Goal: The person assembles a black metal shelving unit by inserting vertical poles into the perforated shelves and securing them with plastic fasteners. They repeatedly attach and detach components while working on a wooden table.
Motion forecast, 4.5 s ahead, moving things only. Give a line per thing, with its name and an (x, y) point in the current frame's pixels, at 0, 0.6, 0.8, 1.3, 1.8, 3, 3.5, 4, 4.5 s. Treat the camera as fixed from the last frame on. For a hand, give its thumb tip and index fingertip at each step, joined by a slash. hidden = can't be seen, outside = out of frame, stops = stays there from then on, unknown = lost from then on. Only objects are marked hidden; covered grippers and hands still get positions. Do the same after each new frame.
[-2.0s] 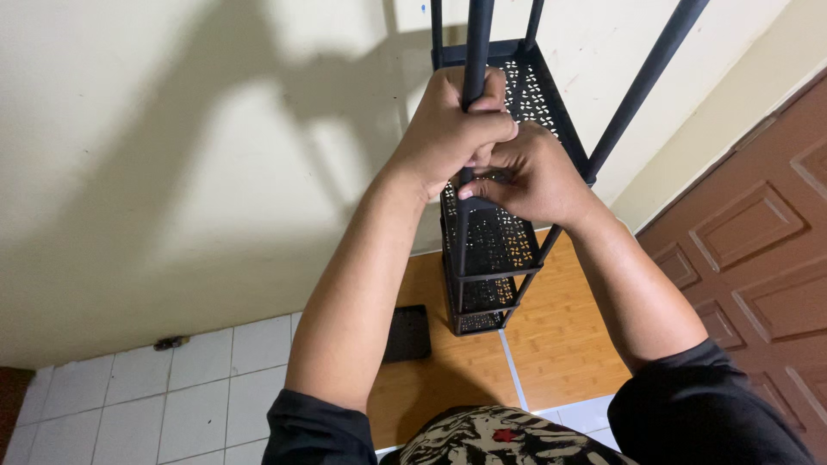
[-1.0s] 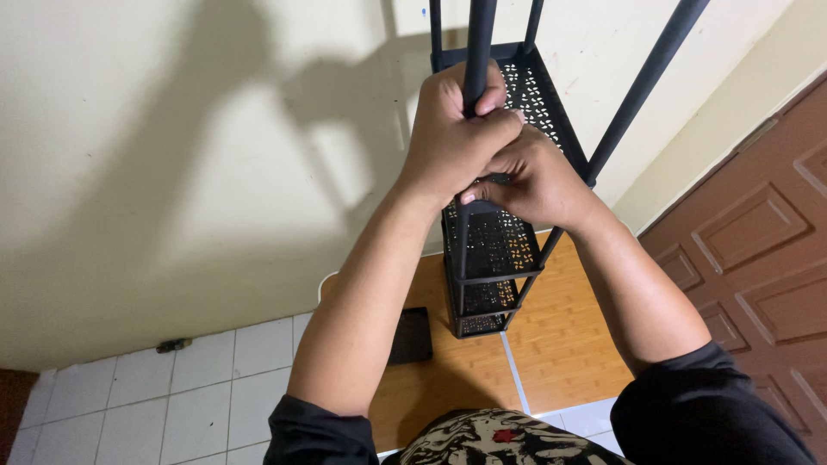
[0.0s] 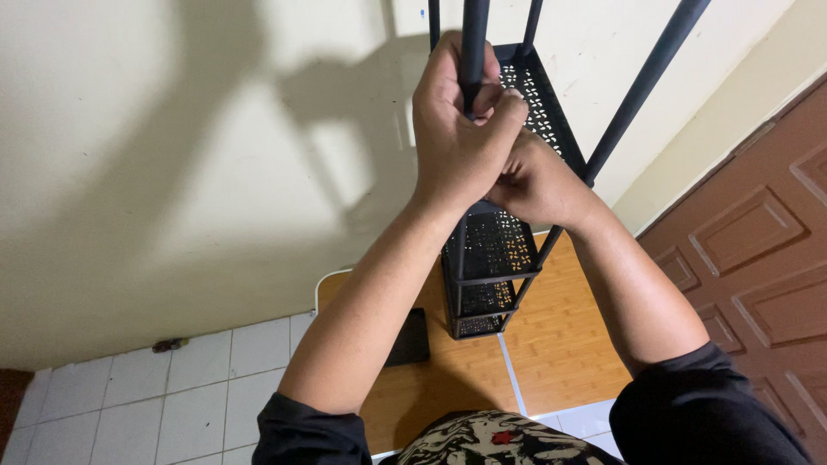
black shelf pole: (472, 71) (474, 74) (472, 72) (471, 55) (486, 65) (477, 62) (482, 62) (490, 64) (477, 64)
left hand: (514, 90)/(498, 78) (522, 121)/(503, 107) (519, 102)/(503, 92) (474, 67)/(495, 32) (466, 43)/(532, 43) (532, 102)/(470, 124) (493, 124)/(477, 88) (495, 121)/(493, 82) (493, 133)/(475, 97)
right hand: (478, 190)/(478, 187) (465, 207)/(449, 179) (468, 196)/(454, 185) (480, 179)/(491, 184) (465, 197)/(474, 170) (474, 202)/(462, 171) (494, 188)/(477, 180) (469, 190)/(471, 176) (472, 192)/(462, 170)

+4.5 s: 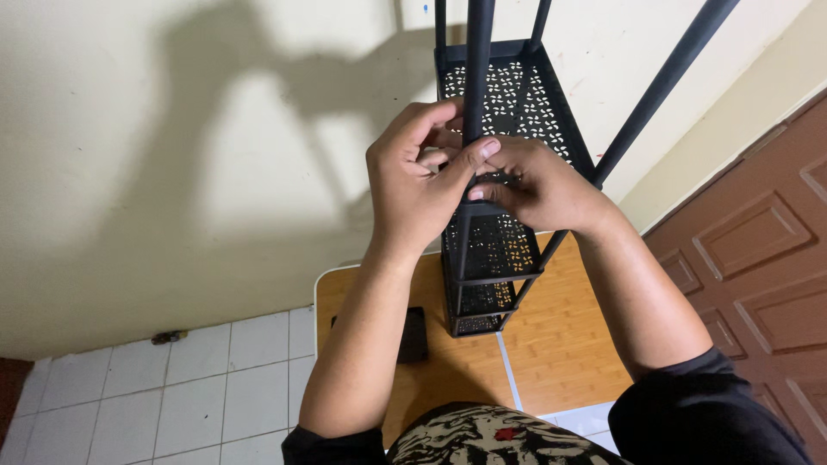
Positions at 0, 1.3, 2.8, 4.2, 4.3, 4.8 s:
black shelf pole: (477, 71) (386, 112) (427, 221) (420, 248) (421, 247) (417, 263)
left hand: (492, 141)/(474, 104) (343, 105)/(331, 85) (321, 236)/(301, 229) (360, 255)/(349, 250) (364, 256)/(354, 251) (370, 277)/(362, 273)
right hand: (471, 198)/(461, 177) (501, 139)/(488, 126) (513, 189)/(499, 168) (512, 251)/(514, 243) (512, 250)/(513, 242) (488, 264)/(487, 253)

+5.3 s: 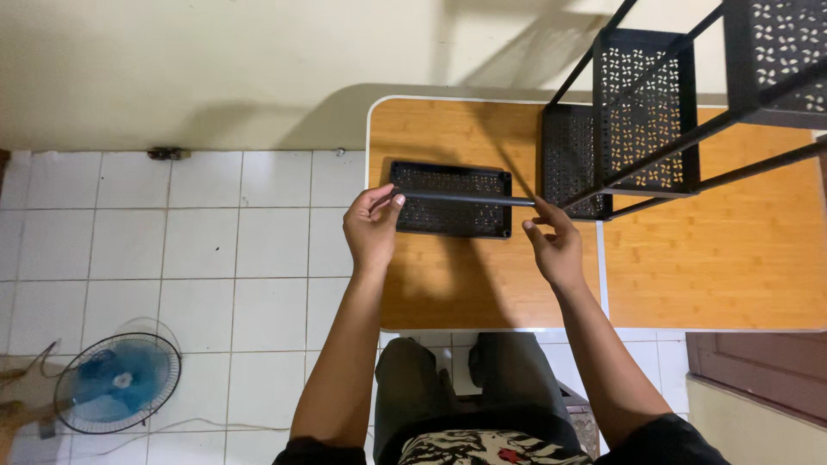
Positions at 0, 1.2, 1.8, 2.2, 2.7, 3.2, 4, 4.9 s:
black shelf pole: (465, 198) (444, 232) (468, 294) (468, 294) (468, 294) hidden hidden hidden
left hand: (403, 192)/(392, 182) (402, 226)/(396, 215) (417, 215)/(410, 196) (441, 214)/(429, 182) (524, 204)/(525, 156) outside outside outside
right hand: (523, 219)/(533, 194) (484, 239)/(490, 225) (529, 216)/(544, 198) (577, 227)/(594, 204) (779, 230)/(807, 224) outside outside outside

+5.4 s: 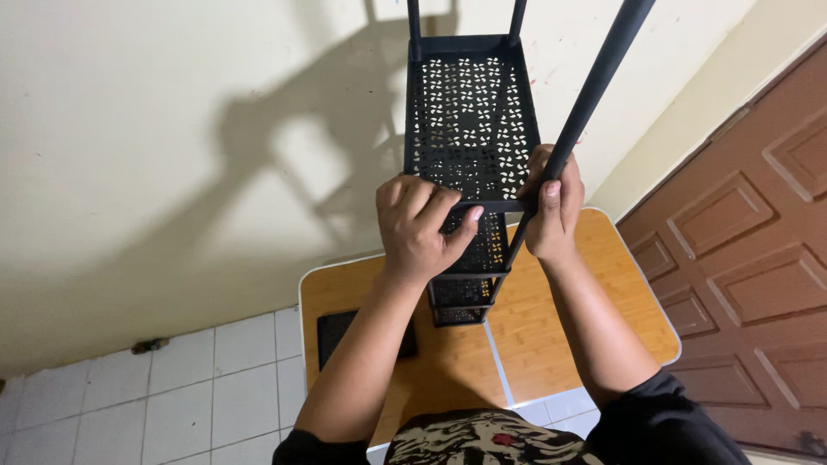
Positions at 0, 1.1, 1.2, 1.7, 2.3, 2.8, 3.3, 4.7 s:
black shelf pole: (601, 74) (580, 82) (581, 80) (588, 78) (598, 75) (597, 75) (601, 73) (599, 80)
left hand: (482, 205)/(456, 199) (563, 161)/(584, 132) (564, 162)/(582, 131) (568, 161)/(586, 123) (574, 170)/(589, 146) (571, 167)/(582, 141) (577, 177)/(582, 155) (577, 176)/(584, 150)
right hand: (557, 184)/(532, 168) (533, 189)/(530, 167) (537, 193)/(538, 164) (548, 196)/(528, 187) (537, 192)/(545, 182) (538, 189)/(535, 187) (540, 190)/(550, 181) (541, 185)/(556, 183)

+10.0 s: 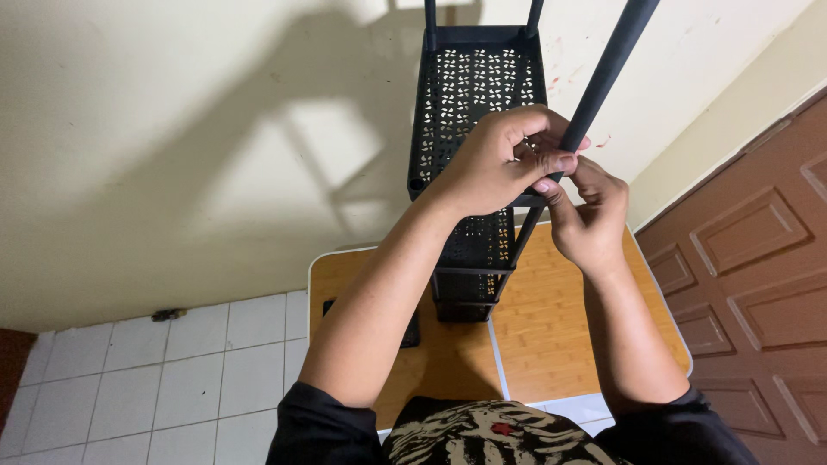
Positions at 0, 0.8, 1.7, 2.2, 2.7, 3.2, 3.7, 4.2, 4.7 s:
black shelf pole: (609, 67) (616, 68) (625, 70) (626, 67) (626, 64) (616, 63) stops
left hand: (576, 162)/(580, 146) (582, 173)/(590, 153) (579, 173)/(593, 155) (585, 167)/(582, 148) (582, 161)/(567, 135) (565, 170)/(556, 161) stops
right hand: (538, 179)/(544, 167) (550, 177)/(566, 172) (555, 180)/(573, 171) (552, 178)/(565, 174) (555, 175)/(564, 173) (545, 189)/(558, 176) (547, 180)/(557, 175) (542, 187)/(561, 182) (543, 181)/(554, 178)

